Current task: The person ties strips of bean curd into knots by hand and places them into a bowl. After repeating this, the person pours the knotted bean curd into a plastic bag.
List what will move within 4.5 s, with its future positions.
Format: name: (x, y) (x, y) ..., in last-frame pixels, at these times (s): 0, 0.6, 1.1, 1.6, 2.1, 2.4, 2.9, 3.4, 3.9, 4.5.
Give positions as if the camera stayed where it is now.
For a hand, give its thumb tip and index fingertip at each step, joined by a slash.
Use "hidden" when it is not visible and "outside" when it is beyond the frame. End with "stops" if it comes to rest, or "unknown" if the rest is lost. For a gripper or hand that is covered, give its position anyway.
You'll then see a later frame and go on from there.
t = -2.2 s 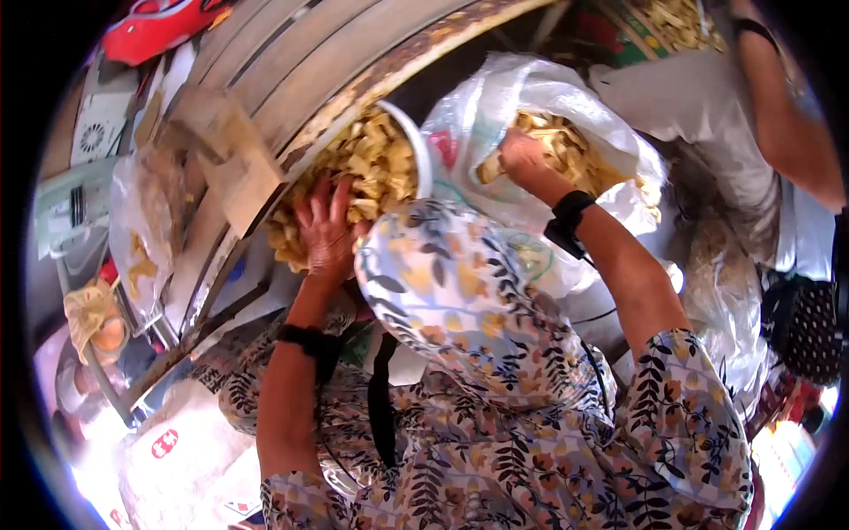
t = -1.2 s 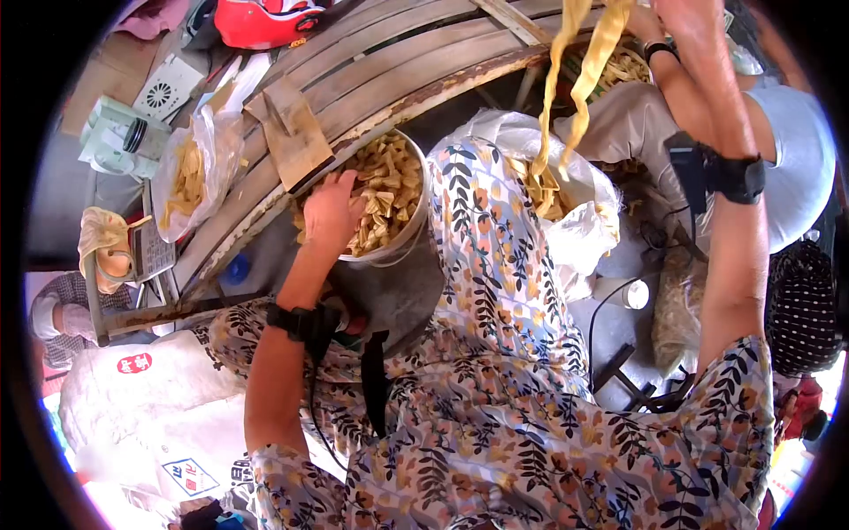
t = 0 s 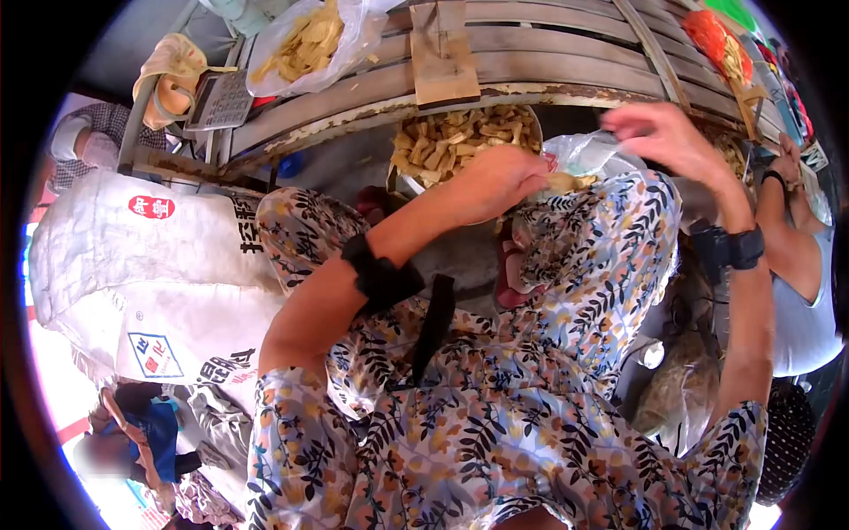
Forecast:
long yellow bean curd strip: (564, 182) (532, 158) (518, 103) (549, 151) (534, 157) (538, 157) (533, 162) (537, 165) (513, 141) (454, 22)
bean curd knot: hidden hidden hidden hidden hidden hidden hidden (519, 153) (463, 109) (393, 16)
left hand: (544, 187)/(538, 180) (517, 144)/(503, 136) (517, 106)/(537, 125) (522, 158)/(538, 150) (530, 155)/(531, 146) (527, 164)/(533, 152) (531, 177)/(525, 165) (504, 121)/(475, 143) (514, 129)/(519, 135) (424, 18)/(427, 22)
right hand: (627, 144)/(616, 122) (520, 158)/(518, 141) (523, 104)/(527, 111) (555, 150)/(557, 167) (539, 163)/(537, 163) (545, 163)/(537, 156) (547, 157)/(539, 163) (552, 193)/(553, 193) (527, 157)/(538, 160) (476, 25)/(477, 23)

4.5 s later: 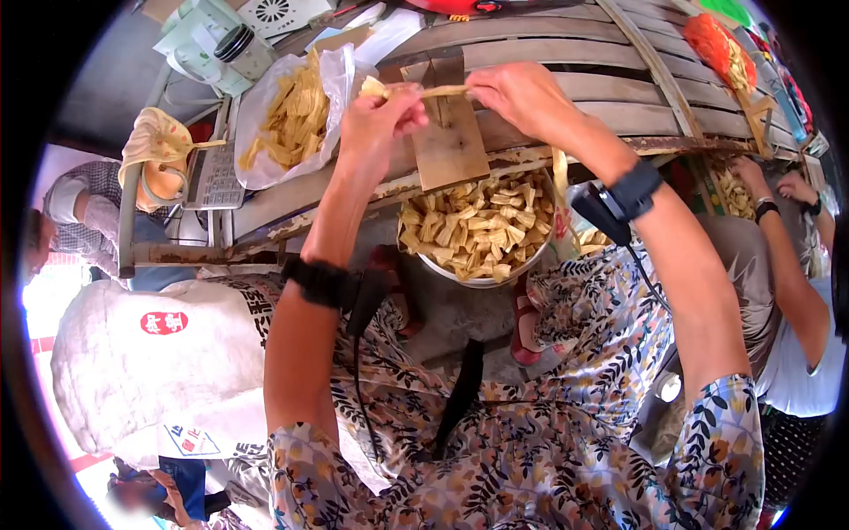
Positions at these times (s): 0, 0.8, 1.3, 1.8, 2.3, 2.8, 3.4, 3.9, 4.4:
long yellow bean curd strip: (448, 90) (532, 142) (551, 206) (534, 237) (531, 221) (538, 224) (539, 249) (545, 258) (538, 272)
bean curd knot: hidden hidden hidden hidden hidden hidden (499, 228) (523, 246) (486, 249)
left hand: (415, 91)/(418, 92) (502, 187)/(499, 217) (559, 261)/(561, 260) (519, 236)/(529, 228) (504, 221)/(506, 212) (523, 210)/(515, 234) (528, 224)/(545, 227) (511, 223)/(482, 257) (533, 257)/(540, 255)
right hand: (472, 92)/(473, 87) (534, 152)/(519, 161) (561, 208)/(565, 221) (541, 248)/(544, 241) (541, 235)/(524, 225) (526, 241)/(536, 230) (553, 265)/(547, 258) (568, 277)/(570, 269) (555, 282)/(553, 273)

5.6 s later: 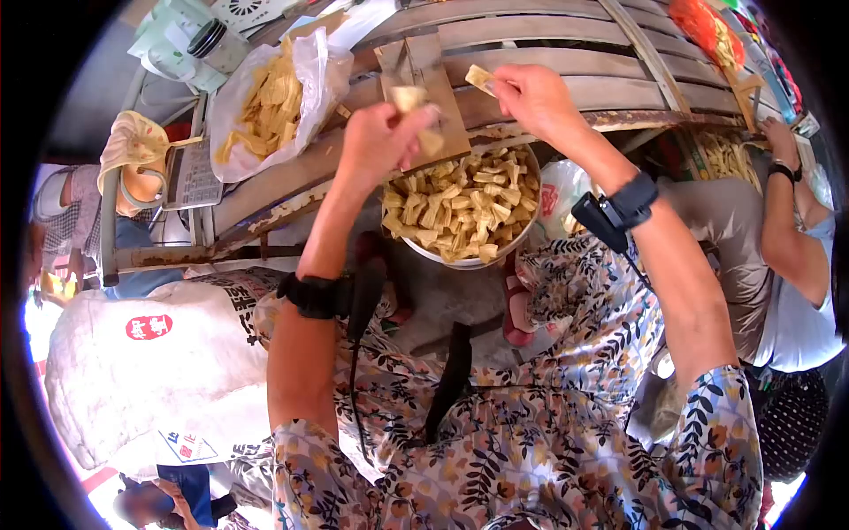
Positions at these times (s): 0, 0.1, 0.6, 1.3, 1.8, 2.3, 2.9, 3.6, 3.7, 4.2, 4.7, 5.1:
long yellow bean curd strip: (483, 81) (500, 97) (506, 193) (514, 213) (515, 213) (510, 206) (531, 223) (419, 70) (412, 64) (506, 105) (486, 154) (540, 189)
bean curd knot: (417, 114) (462, 144) hidden hidden hidden hidden hidden hidden hidden hidden hidden hidden
bean curd knot: hidden hidden hidden hidden hidden hidden (506, 204) (356, 76) (356, 72) (451, 149) hidden hidden
left hand: (428, 114)/(419, 126) (450, 137)/(429, 148) (504, 198)/(520, 204) (501, 217)/(519, 203) (510, 221)/(513, 204) (508, 221)/(493, 222) (486, 205)/(493, 213) (388, 69)/(390, 71) (383, 65)/(384, 66) (457, 150)/(442, 162) (493, 147)/(532, 158) (555, 224)/(557, 225)
right hand: (492, 86)/(501, 95) (496, 94)/(496, 111) (514, 219)/(503, 224) (524, 217)/(524, 225) (530, 215)/(518, 207) (506, 208)/(507, 217) (552, 245)/(548, 238) (442, 65)/(447, 70) (432, 61)/(440, 64) (501, 88)/(499, 108) (495, 175)/(492, 184) (549, 191)/(546, 199)

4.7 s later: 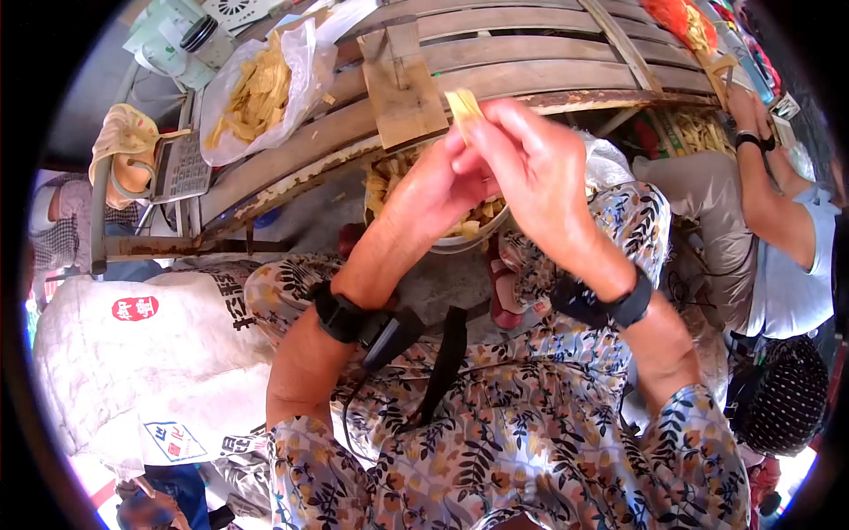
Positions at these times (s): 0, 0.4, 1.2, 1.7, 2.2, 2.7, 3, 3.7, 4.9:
long yellow bean curd strip: (466, 114) (519, 153) (496, 183) (505, 175) (491, 176) (506, 193) (501, 182) (431, 96) (488, 78)
bean curd knot: hidden hidden hidden hidden hidden (492, 184) (479, 166) (359, 94) hidden
left hand: (472, 112)/(510, 121) (535, 188)/(538, 188) (490, 178)/(494, 165) (500, 181)/(501, 164) (491, 191)/(475, 184) (461, 148)/(438, 178) (473, 166)/(474, 173) (393, 92)/(394, 93) (459, 142)/(469, 175)
right hand: (475, 125)/(472, 137) (528, 151)/(526, 161) (502, 184)/(501, 181) (520, 175)/(508, 170) (503, 173)/(496, 181) (520, 216)/(519, 216) (506, 199)/(501, 203) (462, 101)/(465, 111) (488, 91)/(482, 107)

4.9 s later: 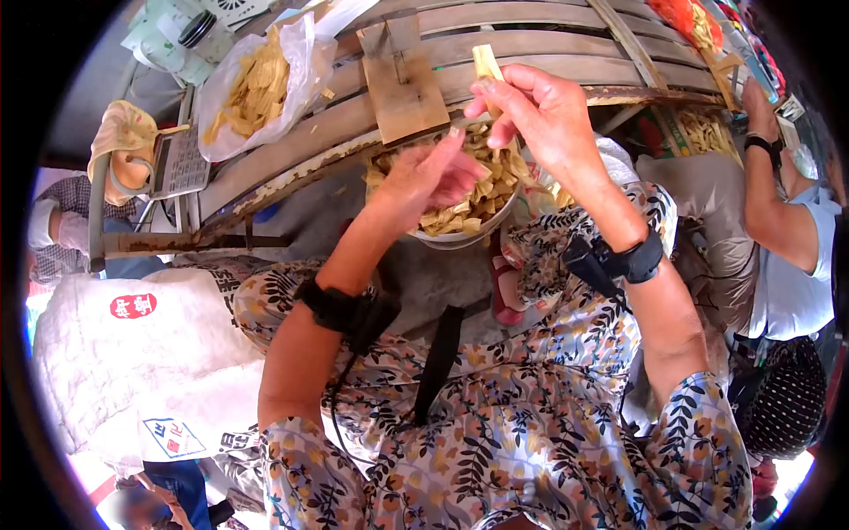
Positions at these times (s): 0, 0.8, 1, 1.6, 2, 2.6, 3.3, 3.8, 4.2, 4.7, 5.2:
long yellow bean curd strip: (488, 72) (517, 158) (509, 169) (489, 172) (491, 174) (501, 170) (466, 154) (399, 50) (467, 69) (467, 50) (502, 102)
bean curd knot: hidden hidden hidden hidden hidden (484, 159) (402, 126) (346, 58) (439, 122) hidden hidden
left hand: (459, 137)/(469, 171) (490, 196)/(498, 182) (478, 172)/(503, 157) (481, 175)/(485, 163) (477, 173)/(469, 167) (447, 119)/(434, 154) (435, 129)/(437, 132) (369, 55)/(370, 56) (443, 131)/(422, 140) (469, 117)/(496, 160) (495, 149)/(491, 143)
right hand: (487, 85)/(481, 101) (521, 165)/(521, 180) (509, 177)/(505, 194) (496, 183)/(494, 172) (505, 177)/(491, 173) (518, 187)/(517, 194) (493, 166)/(489, 177) (419, 48)/(425, 47) (475, 76)/(479, 85) (470, 68)/(459, 94) (494, 93)/(495, 90)

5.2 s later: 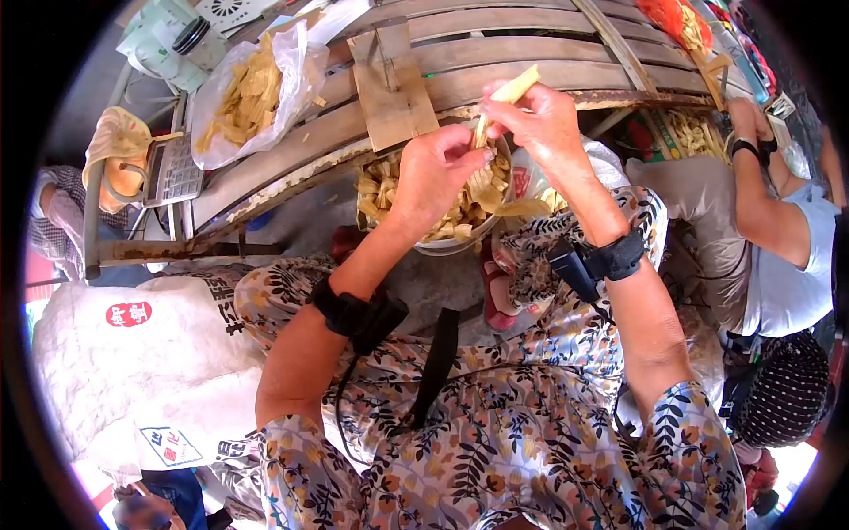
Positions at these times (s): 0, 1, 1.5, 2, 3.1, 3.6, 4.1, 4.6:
long yellow bean curd strip: (494, 109) (497, 113) (498, 116) (505, 152) (481, 161) (479, 171) (492, 173) (439, 161)
left hand: (487, 156)/(483, 149) (491, 155)/(484, 147) (491, 151)/(479, 149) (505, 155)/(517, 160) (477, 165)/(476, 152) (479, 179)/(465, 173) (439, 132)/(431, 169) (483, 169)/(474, 169)
right hand: (486, 100)/(486, 97) (492, 108)/(495, 100) (497, 98)/(493, 99) (504, 155)/(504, 157) (488, 171)/(484, 167) (496, 164)/(483, 167) (513, 198)/(511, 207) (475, 187)/(483, 204)

